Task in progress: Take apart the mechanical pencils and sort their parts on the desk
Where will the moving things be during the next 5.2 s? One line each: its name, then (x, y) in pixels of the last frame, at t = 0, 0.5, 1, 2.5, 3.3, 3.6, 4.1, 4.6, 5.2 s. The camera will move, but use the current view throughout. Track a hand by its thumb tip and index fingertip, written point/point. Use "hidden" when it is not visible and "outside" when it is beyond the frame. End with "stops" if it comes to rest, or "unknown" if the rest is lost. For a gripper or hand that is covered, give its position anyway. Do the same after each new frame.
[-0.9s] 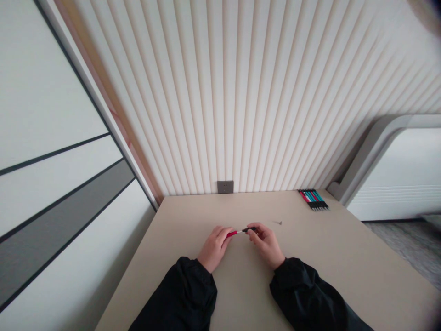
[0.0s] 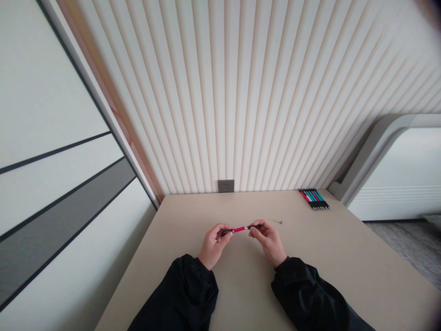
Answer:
black pencil grip with inner tube: (254, 226) (254, 230) (252, 231) (266, 220) (265, 220) (259, 223) (253, 228) (253, 234) (250, 236)
left hand: (232, 233)/(232, 230) (233, 234)/(231, 232) (232, 233)/(229, 232) (234, 237)/(236, 235) stops
right hand: (252, 229)/(253, 226) (251, 232)/(252, 228) (248, 234)/(248, 230) (263, 223)/(261, 220) (262, 224)/(260, 220) (257, 227)/(255, 222) (249, 232)/(246, 228) (247, 235)/(248, 237) (252, 230)/(248, 245)

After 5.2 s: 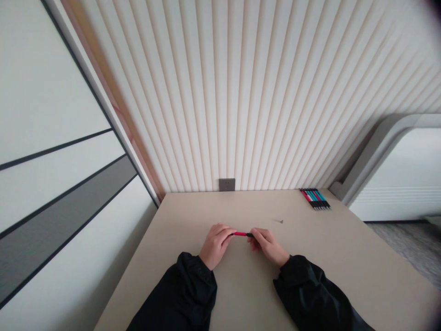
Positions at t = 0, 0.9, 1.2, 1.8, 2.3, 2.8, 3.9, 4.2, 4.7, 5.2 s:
black pencil grip with inner tube: (250, 234) (248, 232) (247, 228) (247, 229) (247, 230) (247, 229) (247, 229) (246, 231) (246, 227) (245, 226)
small metal pencil tip: (282, 222) (282, 222) (282, 222) (282, 222) (282, 222) (282, 222) (282, 222) (282, 222) (282, 222) (270, 223)
right hand: (252, 229)/(248, 244) (252, 227)/(253, 242) (253, 228)/(249, 226) (250, 231)/(248, 226) (251, 230)/(248, 229) (252, 228)/(249, 232) (252, 230)/(249, 227) (251, 231)/(248, 231) (273, 217)/(272, 210) (281, 220)/(278, 221)

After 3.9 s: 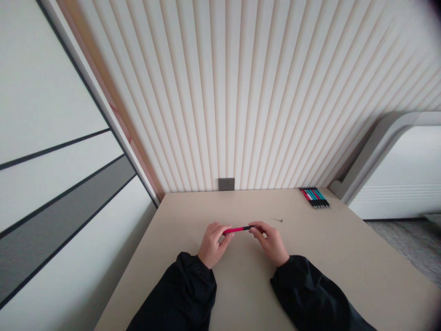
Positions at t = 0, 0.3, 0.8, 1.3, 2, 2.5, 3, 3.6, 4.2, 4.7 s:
small metal pencil tip: (281, 221) (281, 221) (281, 221) (270, 223) (253, 226) (251, 227) (255, 229) (256, 228) hidden hidden
left hand: (231, 234)/(232, 230) (230, 233)/(231, 231) (230, 231)/(230, 230) (229, 231)/(230, 230) (229, 231)/(231, 230) (229, 231)/(231, 230) (229, 230)/(227, 222) (226, 227)/(226, 225) (229, 229)/(228, 227) (228, 229)/(229, 228)
right hand: (252, 229)/(249, 226) (251, 230)/(248, 230) (273, 216)/(272, 209) (280, 219)/(278, 220) (258, 224)/(254, 223) (255, 227)/(252, 225) (252, 230)/(250, 227) (254, 230)/(252, 227) (255, 229)/(254, 228) (254, 231)/(252, 232)

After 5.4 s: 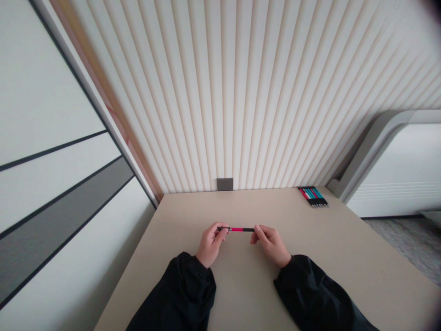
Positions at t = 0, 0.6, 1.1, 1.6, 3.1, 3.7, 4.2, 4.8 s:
pink mechanical pencil: (236, 229) (236, 228) (236, 228) (236, 227) (228, 233) (229, 239) stops
black pencil grip with inner tube: (248, 230) (247, 228) (247, 228) (247, 227) (233, 245) (230, 254) stops
small metal pencil tip: hidden hidden hidden hidden (237, 253) (231, 262) stops
left hand: (227, 230)/(228, 228) (226, 229)/(227, 228) (226, 228)/(226, 228) (226, 228)/(227, 227) (229, 231)/(214, 210) (231, 232)/(226, 216) stops
right hand: (256, 226)/(252, 241) (256, 227)/(254, 233) (254, 229)/(252, 230) (254, 229)/(251, 226) (241, 244)/(239, 246) (242, 242)/(241, 250) stops

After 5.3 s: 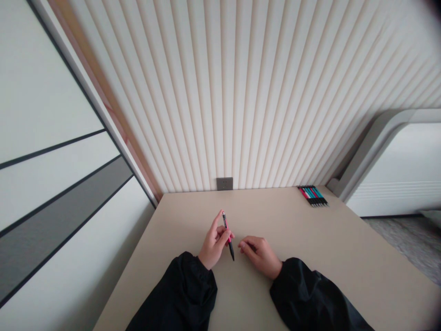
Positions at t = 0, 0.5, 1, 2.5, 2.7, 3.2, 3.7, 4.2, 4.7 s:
pink mechanical pencil: (229, 236) (231, 235) (262, 208) (303, 192) stops
black pencil grip with inner tube: (232, 251) (236, 249) (265, 217) hidden hidden hidden hidden hidden hidden
left hand: (230, 231)/(221, 212) (232, 233)/(221, 213) (233, 233)/(234, 223) (236, 236)/(240, 238) stops
right hand: (241, 244)/(239, 251) (237, 253)/(236, 252) (267, 220)/(265, 221) (308, 199)/(306, 200) (306, 198)/(308, 196) (306, 198)/(310, 192) stops

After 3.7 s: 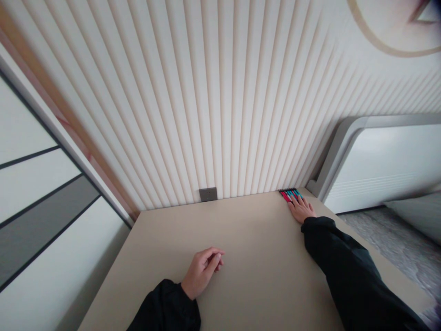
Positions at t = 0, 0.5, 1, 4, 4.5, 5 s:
bunch of colored mechanical pencils: (293, 197) (293, 197) (293, 197) (293, 197) (292, 195) (273, 207)
right hand: (289, 202)/(292, 196) (290, 203)/(292, 195) (290, 202)/(292, 195) (336, 202)/(329, 201) (286, 198)/(293, 191) unknown

